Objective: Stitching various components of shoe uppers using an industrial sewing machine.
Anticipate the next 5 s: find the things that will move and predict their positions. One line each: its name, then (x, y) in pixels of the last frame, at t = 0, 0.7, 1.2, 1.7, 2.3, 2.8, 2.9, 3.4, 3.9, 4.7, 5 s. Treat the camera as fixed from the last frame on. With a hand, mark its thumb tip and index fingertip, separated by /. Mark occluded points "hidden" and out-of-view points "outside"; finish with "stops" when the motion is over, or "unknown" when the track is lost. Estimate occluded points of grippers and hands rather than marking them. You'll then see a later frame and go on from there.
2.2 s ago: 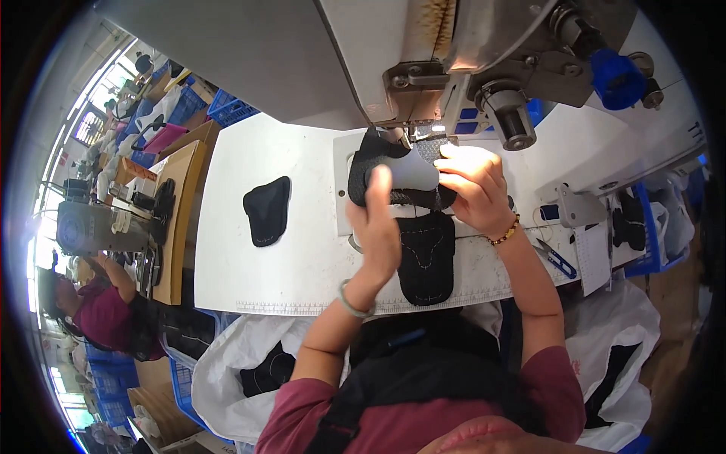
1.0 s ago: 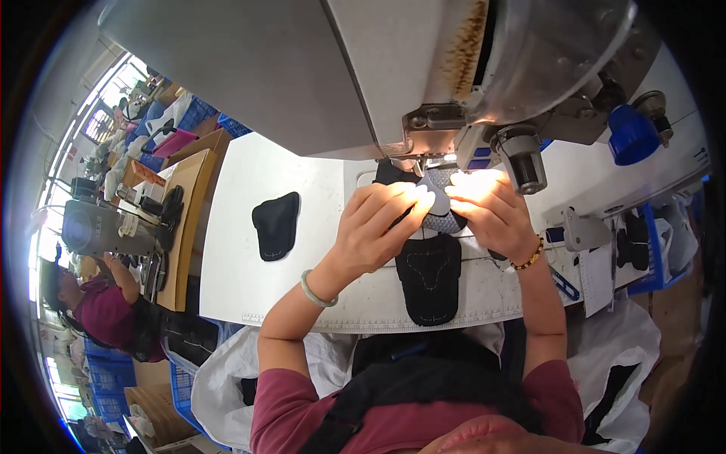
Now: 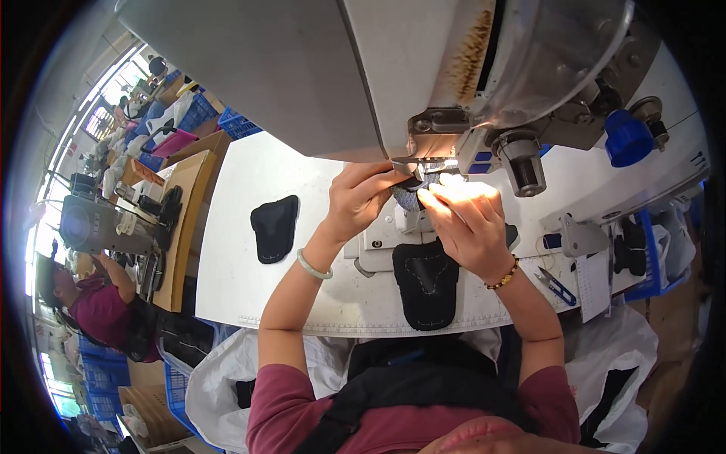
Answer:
black mesh shoe upper with gray overlay: (413, 193) (418, 189) (423, 190) (425, 187) (407, 207) (415, 218) (422, 220) (428, 217) (428, 208) (417, 193) (418, 188)
left hand: (387, 184)/(400, 173) (386, 187)/(401, 180) (395, 199)/(408, 186) (397, 202)/(409, 188) (402, 221)/(414, 189) (397, 226)/(419, 198) (403, 228)/(424, 199) (407, 226)/(422, 202) (404, 215)/(418, 195) (401, 191)/(411, 181) (391, 190)/(394, 175)
right hand: (434, 210)/(427, 194) (434, 204)/(437, 189) (431, 212)/(432, 199) (437, 207)/(439, 195) (441, 203)/(444, 191) (432, 228)/(430, 217) (435, 229)/(434, 216) (449, 226)/(450, 217) (448, 221)/(447, 215) (443, 211)/(436, 197) (437, 202)/(439, 188)

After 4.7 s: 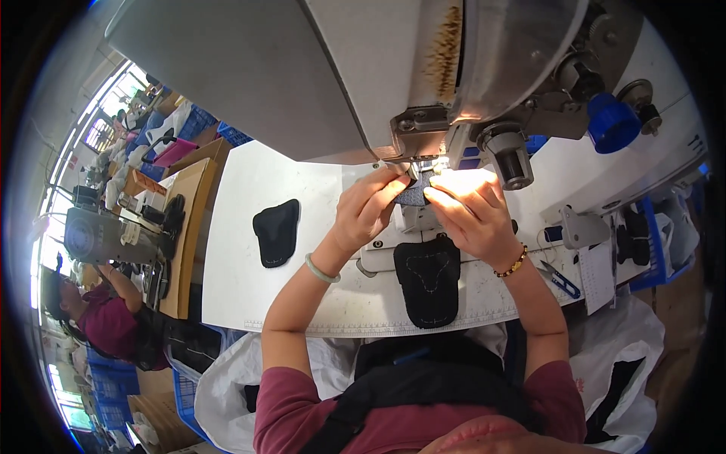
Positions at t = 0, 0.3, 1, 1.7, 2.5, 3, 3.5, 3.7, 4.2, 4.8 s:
black mesh shoe upper with gray overlay: (413, 191) (414, 186) (390, 189) (384, 188) (387, 188) (393, 192) (399, 201) (400, 203) (407, 207) (411, 205)
left hand: (398, 190)/(406, 179) (387, 189)/(390, 174) (376, 170)/(391, 165) (366, 166)/(386, 167) (373, 166)/(383, 160) (381, 170)/(396, 170) (384, 173)/(388, 167) (389, 179)/(398, 174) (395, 179)/(404, 180) (392, 196)/(395, 188)
right hand: (440, 207)/(432, 194) (434, 199)/(435, 185) (436, 203)/(432, 189) (494, 443)/(437, 453) (469, 212)/(490, 226) (461, 215)/(481, 227) (461, 217)/(481, 229) (456, 219)/(476, 231) (431, 217)/(419, 208) (447, 217)/(434, 208)

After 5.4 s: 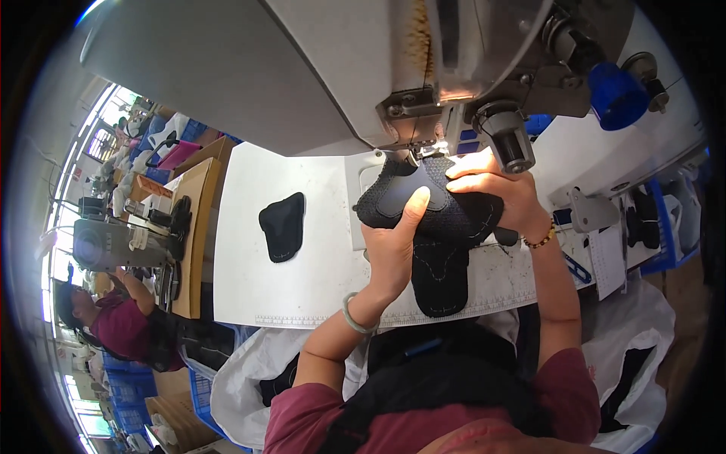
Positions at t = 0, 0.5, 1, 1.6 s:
left hand: (420, 191)/(420, 184) (417, 186)/(417, 179) (404, 167)/(401, 159) (401, 172)/(402, 158)
right hand: (461, 205)/(456, 188) (457, 198)/(452, 181) (461, 195)/(443, 180) (455, 203)/(438, 189)

